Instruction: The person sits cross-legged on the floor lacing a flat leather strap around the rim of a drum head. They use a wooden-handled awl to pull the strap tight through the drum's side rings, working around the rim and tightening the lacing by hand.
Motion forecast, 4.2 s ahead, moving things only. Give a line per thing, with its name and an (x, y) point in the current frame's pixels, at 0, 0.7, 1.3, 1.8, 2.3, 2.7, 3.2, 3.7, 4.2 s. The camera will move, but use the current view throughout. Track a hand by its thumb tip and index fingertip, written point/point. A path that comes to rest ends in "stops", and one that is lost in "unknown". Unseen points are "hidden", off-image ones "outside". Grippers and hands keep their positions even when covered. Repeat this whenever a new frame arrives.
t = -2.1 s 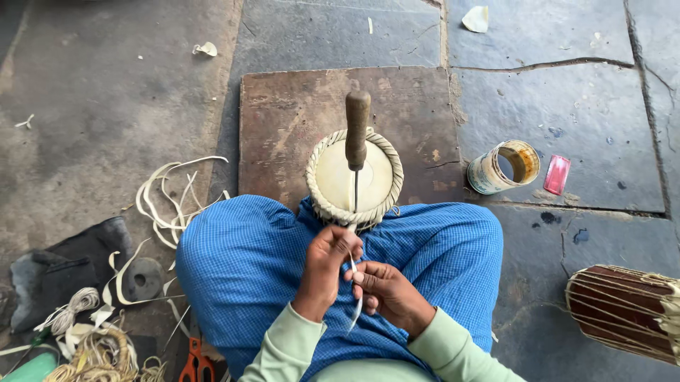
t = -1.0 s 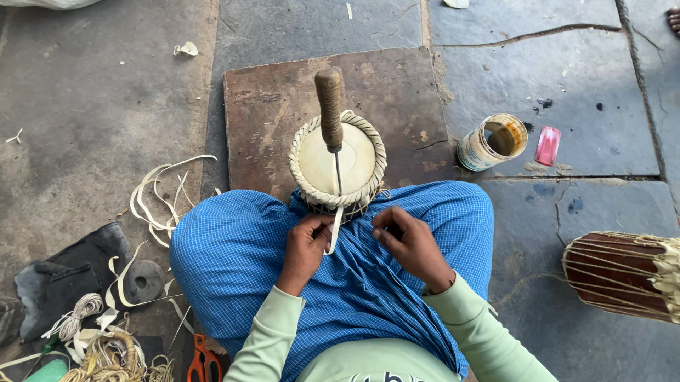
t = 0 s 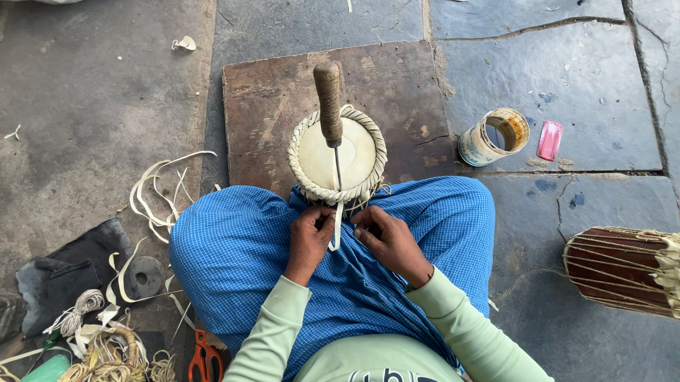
wooden-handled awl: (330, 121) (330, 121) (330, 121) (330, 121) (330, 121) (336, 117) (342, 81) (406, 262) (369, 290)
flat cream leather strap: (338, 227) (338, 228) (337, 228) (337, 225) (338, 221) (340, 220) (344, 189) (345, 152) (339, 162)
small drum with cream head and braided rim: (338, 156) (338, 156) (338, 156) (338, 156) (338, 156) (335, 157) (331, 169) (340, 154) (337, 152)
left hand: (336, 216)/(335, 215) (337, 216)/(336, 215) (336, 218)/(333, 216) (341, 221)/(342, 218) (336, 215)/(344, 214) (337, 218)/(326, 197) (350, 221)/(359, 207) (344, 205)/(352, 187) (336, 200)/(330, 184)
right hand: (356, 233)/(356, 224) (350, 225)/(349, 207) (354, 226)/(353, 209) (357, 213)/(361, 212) (350, 138)/(363, 113) (327, 94)/(328, 57) (352, 47)/(338, 4) (363, 297)/(336, 292) (344, 196)/(347, 177)

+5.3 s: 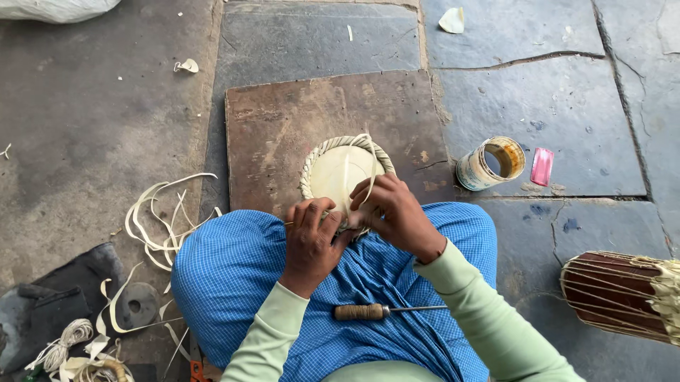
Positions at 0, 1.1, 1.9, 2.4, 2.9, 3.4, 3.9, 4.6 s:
wooden-handled awl: (374, 312) (387, 319) (441, 158) (365, 114) (388, 160) (510, 277) (518, 301) (511, 312)
flat cream leather strap: (356, 191) (361, 181) (365, 176) (367, 177) (365, 176) (368, 176) (363, 176) (362, 176)
small drum with cream head and braided rim: (347, 180) (349, 185) (355, 192) (357, 193) (356, 194) stops
left hand: (355, 231)/(341, 217) (356, 198)/(350, 189) (351, 185)/(346, 175) (353, 185)/(349, 176) (354, 183)/(346, 179) (356, 184)/(346, 182) (352, 184)/(342, 184) (350, 188)/(344, 187)
right hand: (353, 220)/(358, 208) (357, 335)/(353, 314) (502, 132)/(504, 105) (369, 80)/(382, 58) (427, 171)/(397, 137) (538, 306)/(486, 267) (551, 316)/(516, 289) (546, 320)/(512, 307)

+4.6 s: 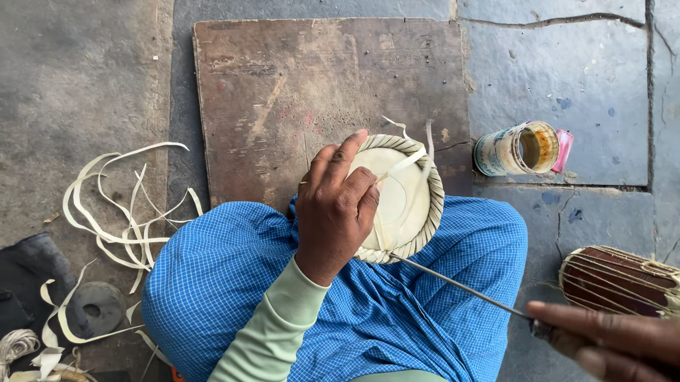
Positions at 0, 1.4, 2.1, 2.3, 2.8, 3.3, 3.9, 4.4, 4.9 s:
wooden-handled awl: (542, 329) (443, 326) (455, 346) (455, 346) (455, 346) (455, 346) (450, 341) (427, 319) (425, 316)
flat cream leather strap: (395, 170) (385, 152) (433, 133) (488, 190) (468, 185) (429, 260) (337, 113) (351, 112) (346, 109)
small drum with cream head and braided rim: (385, 198) (374, 181) (380, 183) (379, 184) stops
left hand: (379, 183)/(369, 182) (367, 165)/(357, 164) (400, 194)/(402, 186) (392, 201)/(398, 196) (417, 228)/(387, 218) (458, 299)/(439, 288) (358, 206)/(332, 219) (350, 207)/(334, 211) (351, 205)/(336, 213)
right hand: (581, 342)/(536, 317) (449, 336)/(449, 300) (460, 257)/(477, 227) (439, 249)/(443, 237) (501, 280)/(483, 273) (451, 296)/(441, 289) (431, 336)/(429, 285) (408, 331)/(399, 284) (406, 327)/(398, 282)

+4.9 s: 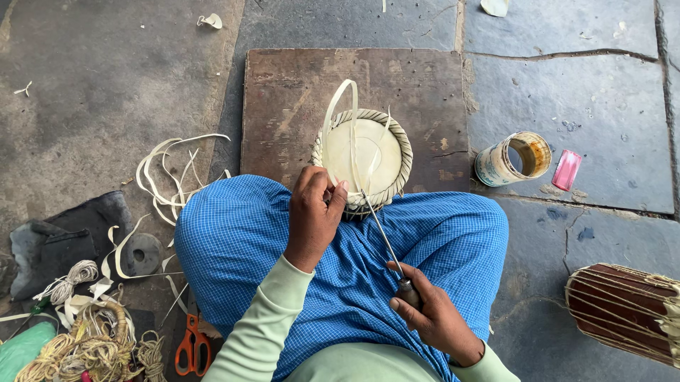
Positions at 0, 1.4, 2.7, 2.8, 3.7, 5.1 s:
wooden-handled awl: (406, 289) (423, 296) (443, 334) (414, 338) (425, 330) (425, 330)
flat cream leather strap: (345, 106) (350, 113) (373, 196) (376, 205) (421, 241) (396, 231)
left hand: (346, 184)/(334, 190) (361, 189)/(352, 189) (360, 184)/(356, 179) (363, 190)/(361, 186) (363, 176)/(353, 171) (382, 153)/(381, 142)
right hand: (390, 302)/(389, 265) (391, 223)/(383, 202) (444, 340)/(435, 333) (420, 333)/(420, 327) (467, 297)/(456, 277) (433, 282)/(437, 276)

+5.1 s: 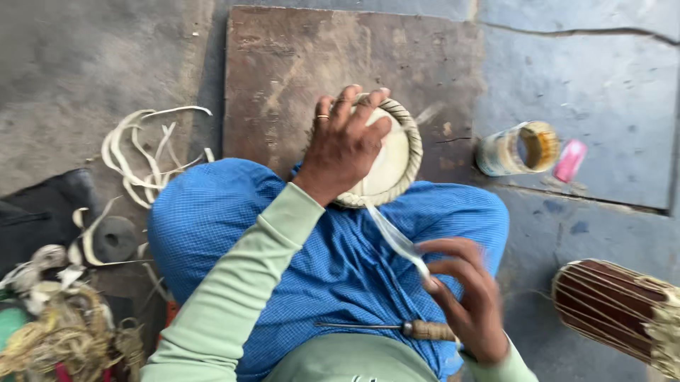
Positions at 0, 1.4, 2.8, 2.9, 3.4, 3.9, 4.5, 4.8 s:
wooden-handled awl: (414, 330) (456, 165) (570, 249) (574, 262) (580, 302) (556, 266) (478, 322) (453, 317)
flat cream leather strap: (395, 236) (414, 235) stops
small drum with cream head and braided rim: (365, 152) (375, 159) (377, 161) (377, 162) (376, 162) (372, 165) (373, 162) (376, 154)
left hand: (383, 138)/(382, 126) (380, 137)/(379, 128) (384, 136)/(382, 133) (384, 136)/(382, 136) (383, 137)/(376, 139) (378, 142)/(371, 144) (375, 140)/(372, 138) (374, 132)/(372, 133)
right hand: (429, 284)/(434, 278) (560, 219)/(595, 166) (605, 302)/(562, 265) (616, 308)/(570, 270) (633, 335)/(608, 293) (588, 304)/(545, 271) (495, 355)/(493, 313) (460, 338)/(463, 304)

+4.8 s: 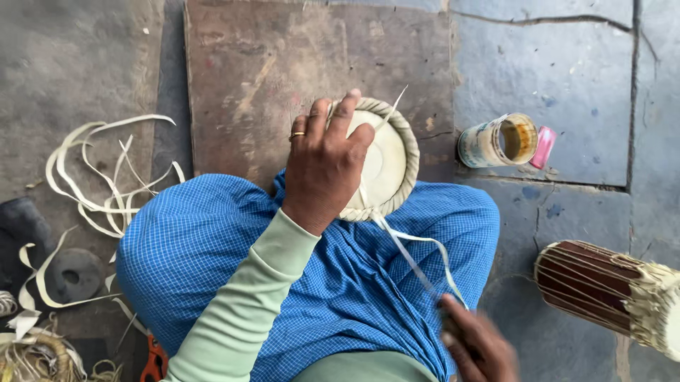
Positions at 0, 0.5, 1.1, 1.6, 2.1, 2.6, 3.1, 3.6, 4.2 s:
wooden-handled awl: (448, 316) (431, 293) (418, 309) (418, 309) (418, 309) (418, 309) (404, 287) (406, 284) (416, 295)
flat cream leather strap: (425, 240) (425, 240) (435, 268) (426, 258) (398, 247) (394, 242) (358, 194) (355, 189) (369, 202)
left hand: (359, 138)/(357, 138) (358, 135)/(353, 129) (381, 188)/(379, 184) (382, 229)/(377, 227) (396, 256)/(396, 252) (388, 238)/(377, 243) (334, 178)/(323, 185) (346, 181)/(336, 186) (364, 190)/(356, 188)
right hand: (454, 334)/(454, 300) (421, 307)/(422, 271) (458, 267)/(455, 263) (429, 252)/(425, 235) (415, 262)/(407, 263) (408, 270)/(404, 268) (392, 301)/(385, 269) (395, 298)/(389, 266) (400, 300)/(402, 258)

